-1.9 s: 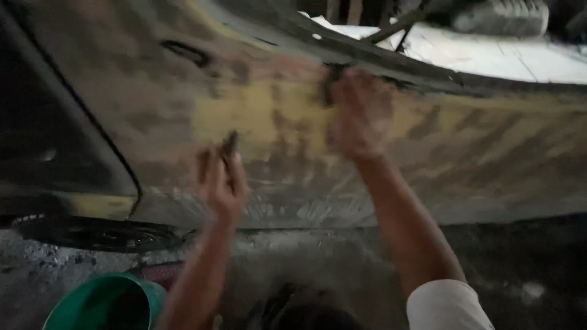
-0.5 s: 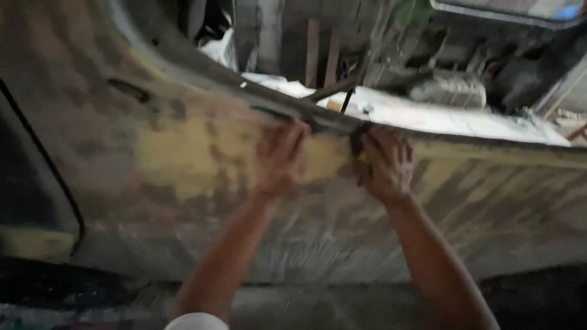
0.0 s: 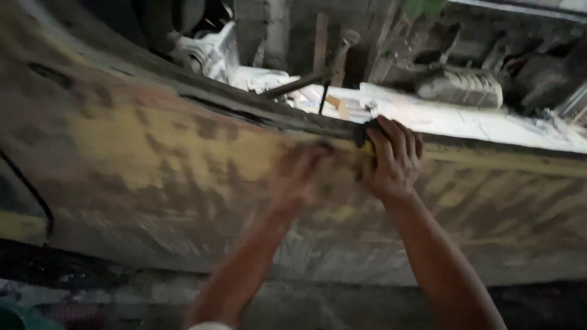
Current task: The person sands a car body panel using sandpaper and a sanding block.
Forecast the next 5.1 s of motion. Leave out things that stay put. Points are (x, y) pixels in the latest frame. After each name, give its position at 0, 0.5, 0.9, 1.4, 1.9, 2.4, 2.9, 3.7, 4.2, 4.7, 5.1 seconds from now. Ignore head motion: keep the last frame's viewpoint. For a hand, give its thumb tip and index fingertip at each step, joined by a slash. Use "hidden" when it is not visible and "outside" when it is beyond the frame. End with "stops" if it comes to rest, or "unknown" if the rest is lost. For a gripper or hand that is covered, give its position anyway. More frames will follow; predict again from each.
small dark sandpaper block: (321, 149) (351, 160) (324, 153) (352, 161) (343, 163) (353, 161) (320, 161) (304, 230) (321, 222) (341, 216) (422, 170)
yellow and dark sponge: (367, 140) (412, 134) (410, 134) (364, 129) (378, 130) (381, 125) (380, 123) (378, 126) (376, 125) (446, 137) (485, 139)
left hand: (317, 172)/(323, 152) (324, 180)/(343, 163) (320, 178)/(323, 156) (330, 180)/(331, 169) (325, 188)/(336, 171) (333, 181)/(339, 168) (309, 177)/(323, 163) (309, 252)/(320, 242) (329, 241)/(340, 233) (357, 232)/(359, 218) (400, 193)/(413, 175)
right hand: (367, 147)/(371, 127) (406, 132)/(419, 121) (405, 134)/(417, 122) (360, 132)/(368, 116) (373, 128)/(380, 115) (375, 124)/(382, 113) (375, 123)/(382, 112) (372, 126)/(382, 114) (371, 127)/(381, 114) (451, 135)/(446, 123) (484, 141)/(492, 129)

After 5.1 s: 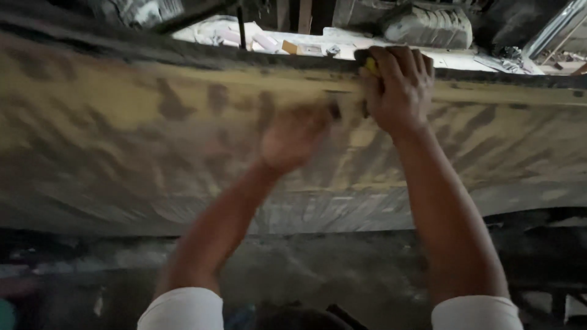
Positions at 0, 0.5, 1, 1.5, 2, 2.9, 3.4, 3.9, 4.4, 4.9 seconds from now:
small dark sandpaper block: (332, 112) (337, 101) (326, 106) (300, 126) (296, 155) (287, 142) (286, 127) (305, 162) (329, 190) (352, 185)
yellow and dark sponge: (370, 65) (373, 58) (372, 61) (373, 56) (377, 59) (319, 109) (369, 147) (408, 148) (452, 71) (452, 72)
left hand: (312, 139)/(324, 119) (328, 130)/(328, 110) (317, 139)/(319, 123) (296, 138)/(301, 126) (286, 165)/(294, 151) (283, 147)/(287, 142) (287, 146)/(286, 130) (294, 175)/(304, 161) (324, 207)/(332, 196) (347, 200)/(356, 186)
right hand: (369, 68)/(376, 51) (370, 59)/(377, 47) (366, 62)/(374, 46) (367, 58)/(376, 44) (375, 61)/(380, 45) (303, 125)/(301, 117) (343, 163)/(341, 142) (386, 164)/(399, 139) (454, 71)/(461, 64) (455, 74)/(463, 66)

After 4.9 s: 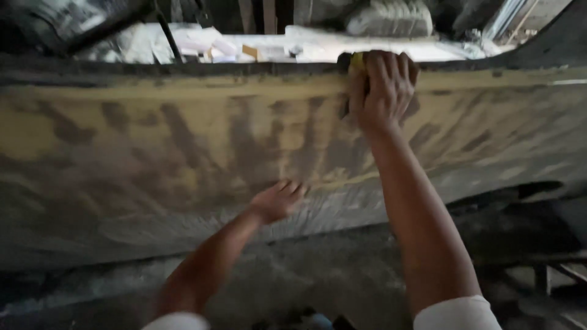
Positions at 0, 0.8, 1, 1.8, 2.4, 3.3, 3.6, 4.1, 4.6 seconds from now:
small dark sandpaper block: (300, 187) (323, 117) (353, 158) (309, 182) (304, 162) (354, 167) (342, 116) (303, 164) (267, 153)
yellow and dark sponge: (354, 63) (410, 66) (408, 67) (418, 65) (421, 63) (423, 66) (441, 72) (389, 94) (333, 179)
left hand: (297, 202)/(305, 187) (321, 134)/(325, 120) (352, 174)/(351, 159) (305, 193)/(309, 178) (299, 175)/(299, 163) (351, 185)/(361, 170) (332, 136)/(341, 118) (303, 176)/(304, 169) (275, 162)/(266, 155)
right hand: (356, 65)/(363, 56) (413, 68)/(420, 59) (410, 71)/(418, 65) (418, 69)/(425, 55) (421, 69)/(427, 62) (427, 69)/(432, 61) (448, 73)/(447, 54) (373, 113)/(383, 99) (325, 201)/(313, 200)

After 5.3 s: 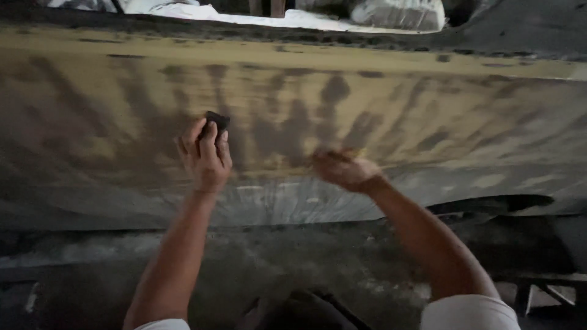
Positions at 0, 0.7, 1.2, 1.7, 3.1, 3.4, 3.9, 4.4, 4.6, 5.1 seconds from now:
small dark sandpaper block: (216, 124) (301, 148) (295, 171) (316, 167) (314, 93) (321, 152) (362, 133) (379, 115) (313, 168) (347, 162)
yellow and dark sponge: (344, 157) (427, 47) (429, 45) (426, 46) (427, 41) (427, 40) (432, 41) (432, 42) (433, 43) (427, 41)
left hand: (224, 136)/(213, 126) (293, 158)/(295, 144) (286, 186)/(294, 174) (309, 180)/(318, 170) (306, 110)/(315, 96) (325, 172)/(332, 148) (348, 156)/(360, 142) (362, 131)/(370, 110) (317, 177)/(316, 165) (347, 186)/(359, 167)
right hand: (319, 171)/(307, 157) (423, 52)/(434, 30) (422, 47)/(431, 29) (421, 44)/(433, 25) (421, 40)/(431, 23) (424, 40)/(433, 25) (428, 41)/(437, 25) (428, 47)/(438, 29) (428, 43)/(439, 24) (423, 46)/(434, 23)

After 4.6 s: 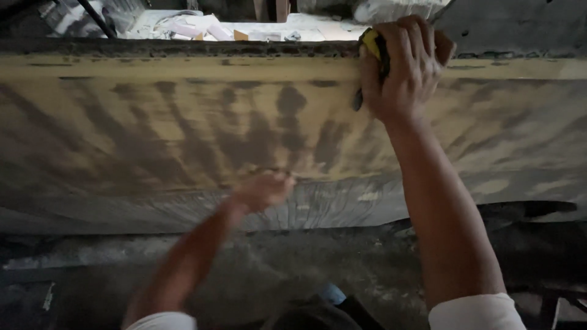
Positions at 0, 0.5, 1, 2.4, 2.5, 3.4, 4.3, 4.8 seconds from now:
small dark sandpaper block: (287, 176) (319, 170) (273, 120) (328, 170) (350, 134) (367, 174) (393, 75) (372, 105)
yellow and dark sponge: (372, 46) (366, 44) (347, 141) (499, 19) (507, 14) (564, 12) (557, 9) (559, 12)
left hand: (290, 186)/(291, 173) (320, 195)/(332, 175) (277, 133)/(275, 120) (321, 179)/(324, 165) (334, 145)/(346, 129) (368, 192)/(377, 178) (376, 103)/(393, 76) (362, 134)/(376, 108)
right hand: (366, 46)/(376, 25) (362, 49)/(370, 25) (333, 155)/(322, 148) (486, 34)/outside (494, 25)/outside (541, 17)/outside (544, 16)/outside (544, 11)/outside

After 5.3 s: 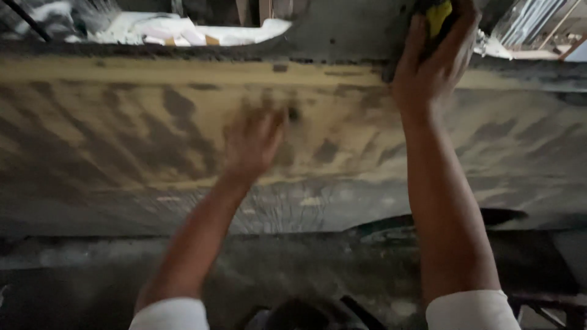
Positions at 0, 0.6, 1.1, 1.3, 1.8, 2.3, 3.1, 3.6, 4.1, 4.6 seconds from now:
small dark sandpaper block: (290, 115) (312, 105) (308, 140) (369, 125) (341, 108) (307, 116) (369, 147) (390, 123) (394, 91) (344, 178)
yellow and dark sponge: (436, 18) (420, 22) (420, 38) (424, 46) (430, 49) (432, 44) (429, 37) (429, 48) (481, 49) (390, 97)
left hand: (276, 138)/(281, 113) (303, 123)/(311, 107) (299, 151)/(302, 129) (333, 156)/(343, 135) (323, 144)/(336, 119) (298, 135)/(306, 114) (352, 161)/(356, 146) (375, 136)/(381, 122) (379, 116)/(390, 98) (338, 188)/(347, 178)
right hand: (421, 24)/outside (409, 25)/(445, 2) (409, 40)/(449, 11) (411, 44)/(446, 17) (419, 36)/(444, 19) (423, 35)/(450, 16) (423, 33)/(461, 8) (425, 40)/(445, 22) (467, 49)/(489, 27) (396, 97)/(406, 91)

